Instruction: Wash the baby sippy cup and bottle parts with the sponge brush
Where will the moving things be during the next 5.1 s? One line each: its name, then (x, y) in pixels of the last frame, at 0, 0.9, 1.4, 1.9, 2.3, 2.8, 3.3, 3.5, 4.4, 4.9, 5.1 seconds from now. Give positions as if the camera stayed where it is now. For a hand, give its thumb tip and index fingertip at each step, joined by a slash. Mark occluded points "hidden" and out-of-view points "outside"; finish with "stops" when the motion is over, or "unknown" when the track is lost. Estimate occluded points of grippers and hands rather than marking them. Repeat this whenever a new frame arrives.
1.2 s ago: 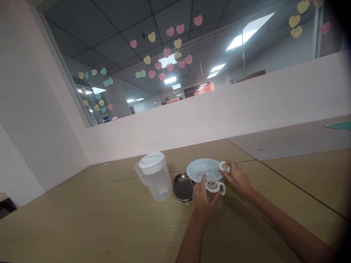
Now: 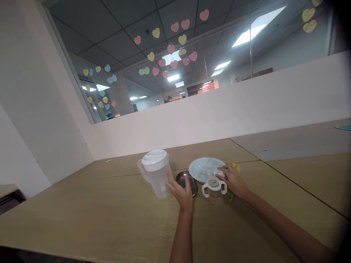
translucent pitcher with white lid: (159, 174) (168, 169) (178, 169) (180, 169) (178, 169) (176, 166) (184, 167) (186, 169) (163, 168) (157, 170) (158, 170)
white screw collar ring: (219, 174) (206, 175) stops
left hand: (185, 177)/(171, 172) (175, 176)/(159, 171) (180, 179)/(174, 169) (181, 180)/(176, 169) (182, 179)/(174, 169) (183, 177)/(161, 173) (183, 180)/(171, 173) (183, 181)/(172, 173) (173, 177)/(152, 177) (171, 177)/(148, 179) (174, 176)/(153, 177)
right hand: (217, 174)/(217, 170) (223, 170)/(216, 167) (218, 179)/(213, 179) (219, 179)/(215, 179) (219, 179)/(215, 179) (219, 179)/(215, 179) (219, 179)/(215, 179) (219, 179)/(215, 179) (218, 179)/(214, 180) (225, 173)/(219, 173) (230, 171)/(230, 177)

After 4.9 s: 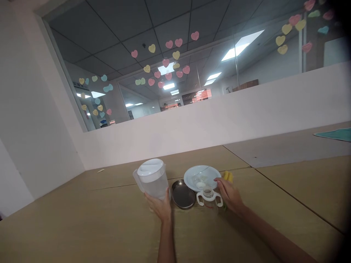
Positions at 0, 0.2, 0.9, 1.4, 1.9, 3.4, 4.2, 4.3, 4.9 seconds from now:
yellow sponge brush with green handle: (227, 183) (227, 183) (228, 189) (226, 186) (230, 175) (214, 175) (217, 177) (216, 178) (212, 179)
clear silicone nipple with straw: hidden hidden hidden (209, 181) (196, 173) (175, 176) (182, 186) (183, 186) hidden
left hand: (167, 188)/(144, 191) (171, 187)/(149, 189) (202, 186)/(205, 185) (210, 186)/(211, 184) (201, 170)/(202, 172) (178, 178)/(178, 177) (184, 188)/(182, 185) (183, 187)/(182, 183) (195, 185)/(194, 180)
right hand: (219, 183)/(214, 183) (225, 180)/(225, 186) (226, 191)/(230, 196) (226, 191)/(229, 197) (233, 181)/(233, 188) (222, 182)/(219, 181) (227, 184)/(220, 180) (227, 184)/(220, 180) (223, 184)/(215, 181)

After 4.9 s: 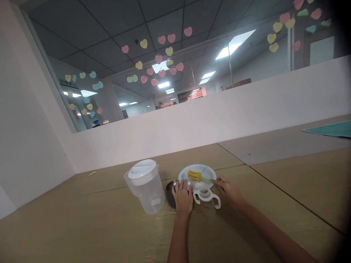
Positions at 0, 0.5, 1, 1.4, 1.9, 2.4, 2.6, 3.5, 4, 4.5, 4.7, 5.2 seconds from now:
yellow sponge brush with green handle: (206, 180) (206, 184) (203, 182) (210, 171) (211, 172) (213, 173) (215, 173) (214, 175) (217, 174) (214, 174) (213, 184) (217, 178)
clear plastic dome cap: (185, 183) (180, 182) (180, 181) (174, 185) (177, 187) hidden hidden (173, 187) stops
left hand: (189, 186)/(188, 181) (185, 186)/(179, 176) (189, 184)/(186, 175) (177, 185)/(169, 177) (174, 195)/(178, 180) (174, 195)/(176, 185) (181, 186)/(185, 180) (197, 180)/(197, 176) (191, 176)/(188, 171) (179, 185)/(177, 181) (176, 195)/(177, 188) (176, 196)/(176, 184)
right hand: (218, 184)/(210, 181) (217, 185)/(213, 183) (220, 186)/(211, 182) (223, 179)/(217, 173) (222, 179)/(217, 174) (223, 179)/(219, 176) (225, 179)/(221, 175) (225, 179)/(221, 179) (224, 179)/(221, 178) (224, 180)/(221, 179) (225, 184)/(222, 184) (226, 180)/(224, 181)

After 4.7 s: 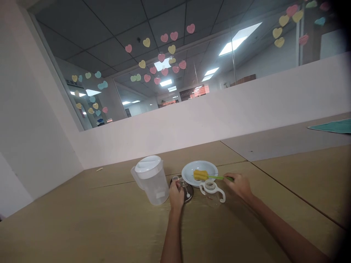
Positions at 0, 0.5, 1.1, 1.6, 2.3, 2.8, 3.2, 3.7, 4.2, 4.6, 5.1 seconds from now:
sippy cup with white handles: (212, 193) (212, 193) (212, 193) (212, 193) (212, 193) (212, 193) (212, 193) (212, 193) (209, 192) (189, 173) (189, 169)
yellow sponge brush with green handle: (214, 178) (218, 172) (210, 177) (207, 177) (207, 180) (210, 171) (209, 171) (213, 166) (212, 163) (206, 153) (208, 155)
white screw collar ring: (198, 176) (198, 176) (198, 176) (188, 177) (184, 177) (177, 181) (179, 188) stops
left hand: (179, 188)/(180, 182) (179, 189)/(179, 178) (186, 183)/(187, 178) (191, 184)/(190, 176) (185, 181)/(184, 174) (178, 181)/(176, 176) (181, 190)/(178, 184) (211, 190)/(205, 178) (215, 194)/(205, 182) (195, 172)/(185, 164) (197, 171)/(193, 159)
right hand: (225, 178)/(222, 178) (226, 174)/(225, 175) (220, 178)/(215, 177) (218, 179)/(213, 179) (223, 184)/(219, 183) (225, 178)/(221, 177) (224, 178)/(221, 177) (225, 174)/(223, 173) (225, 171)/(226, 169) (220, 149)/(223, 153) (219, 149)/(221, 154)

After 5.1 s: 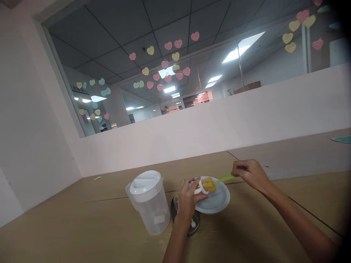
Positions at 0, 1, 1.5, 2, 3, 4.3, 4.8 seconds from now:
sippy cup with white handles: (195, 191) (200, 200) (234, 242) (230, 240) stops
yellow sponge brush with green handle: (222, 180) (247, 168) (238, 200) (237, 212) (237, 212) hidden hidden
clear silicone nipple with straw: (188, 208) (188, 208) (188, 208) (186, 207) (181, 204) (201, 205) (201, 205)
thin wire straw brush: (209, 201) (209, 201) (209, 201) (209, 201) (208, 197) (203, 223) (204, 219)
left hand: (206, 195)/(200, 179) (205, 202)/(192, 186) (242, 252)/(222, 212) (189, 210)/(193, 208) (183, 208)/(186, 210) (202, 203)/(207, 205) (201, 203)/(208, 207)
right hand: (233, 170)/(236, 176) (259, 167)/(258, 169) (237, 187)/(247, 194) unknown

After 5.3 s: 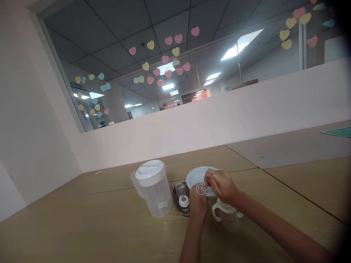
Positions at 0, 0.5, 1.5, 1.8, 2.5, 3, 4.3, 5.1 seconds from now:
left hand: (201, 186)/(206, 189) (203, 190)/(208, 192) (204, 187)/(209, 192) (203, 187)/(208, 190) (204, 186)/(209, 190) (206, 187)/(210, 189) (203, 188)/(202, 188) (186, 197)/(188, 193)
right hand: (207, 175)/(208, 187) (209, 174)/(210, 184) (199, 180)/(202, 186) (198, 183)/(200, 188) (199, 180)/(203, 189) (207, 169)/(210, 180) (203, 188)/(200, 189) (213, 185)/(211, 188)

